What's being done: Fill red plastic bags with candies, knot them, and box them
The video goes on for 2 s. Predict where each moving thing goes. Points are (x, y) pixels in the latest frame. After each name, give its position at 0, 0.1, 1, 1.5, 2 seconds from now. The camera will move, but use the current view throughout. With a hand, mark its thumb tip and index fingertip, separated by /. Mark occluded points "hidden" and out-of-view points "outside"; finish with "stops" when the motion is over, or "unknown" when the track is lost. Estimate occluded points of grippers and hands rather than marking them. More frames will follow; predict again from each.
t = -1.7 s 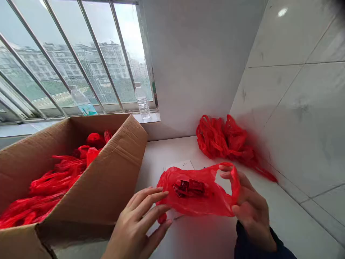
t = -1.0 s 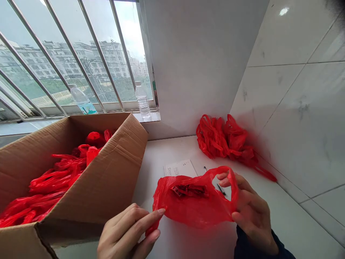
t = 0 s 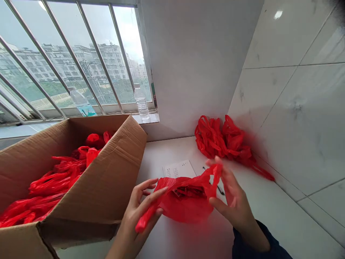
red plastic bag of candies: (184, 199) (183, 197) (192, 204) (186, 199) (188, 186)
left hand: (161, 207)/(165, 190) (162, 200)/(172, 196) (193, 191)/(191, 200) (183, 176)/(193, 179) (166, 164)/(170, 165)
right hand: (209, 193)/(215, 162) (205, 189)/(203, 177) (197, 181)/(189, 195) (194, 187)/(198, 191) (223, 186)/(232, 195)

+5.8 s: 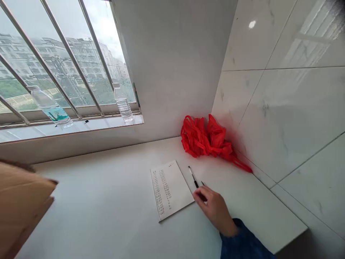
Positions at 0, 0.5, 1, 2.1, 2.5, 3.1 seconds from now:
black pen: (196, 183) (192, 180) (183, 186) (182, 193) stops
right hand: (195, 193)/(196, 199) (196, 185)/(198, 187) (179, 198)/(181, 201) (174, 198)/(175, 204) stops

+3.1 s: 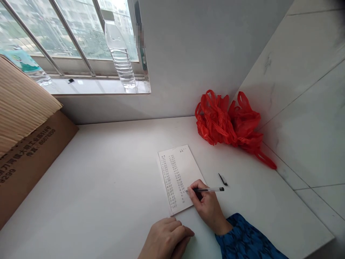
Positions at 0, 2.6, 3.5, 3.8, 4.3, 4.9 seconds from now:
red plastic bag of candies: hidden (185, 143) (167, 170) (148, 159) (143, 157) (167, 161)
black pen: (206, 190) (220, 205) stops
white notepad with writing: (181, 178) (181, 178) (181, 178) (181, 178) (177, 176) (180, 192)
left hand: (185, 235)/(193, 239) outside/(103, 240) (158, 165)/(161, 169) (132, 148)/(134, 150) (124, 146)/(128, 146) (147, 149)/(149, 155)
right hand: (189, 188)/(190, 196) (207, 145)/(196, 148) (178, 166)/(178, 166) (185, 180)/(184, 165) (179, 204)/(170, 169) (193, 153)/(191, 157)

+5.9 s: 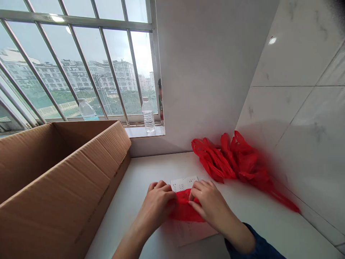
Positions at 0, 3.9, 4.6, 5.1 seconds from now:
red plastic bag of candies: (185, 206) (187, 207) (181, 196) (188, 209)
left hand: (173, 203)/(175, 207) (152, 217)/(157, 197) (155, 181)/(157, 177) (184, 186)/(184, 175)

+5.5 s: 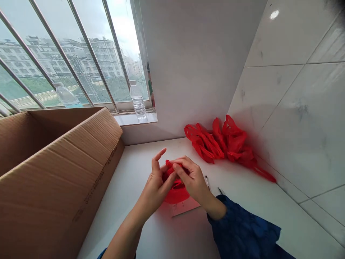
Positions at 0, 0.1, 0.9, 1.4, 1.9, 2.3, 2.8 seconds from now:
red plastic bag of candies: (176, 187) (177, 184) (172, 189) (170, 171) (170, 176) (177, 185) (170, 178)
left hand: (177, 171)/(167, 151) (177, 173)/(171, 153) (176, 175)/(177, 166) (147, 160)/(145, 160) (163, 163)/(165, 163) (180, 182)/(181, 170) (165, 174)/(166, 175)
right hand: (174, 167)/(168, 166) (179, 161)/(170, 164) (179, 173)/(178, 182) (203, 159)/(206, 164) (177, 168)/(181, 174) (173, 167)/(173, 173) (173, 191)/(170, 162)

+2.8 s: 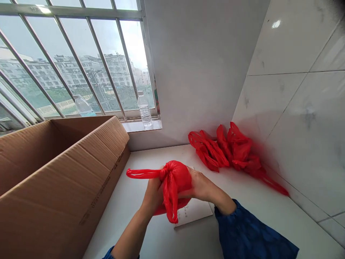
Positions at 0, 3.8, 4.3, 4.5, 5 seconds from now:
red plastic bag of candies: hidden (211, 152) (210, 152) (210, 157) (191, 200)
right hand: (176, 199)/(174, 169) (206, 175)/(205, 170) (209, 162)/(208, 156) (213, 152)/(211, 145) (207, 165)/(198, 159)

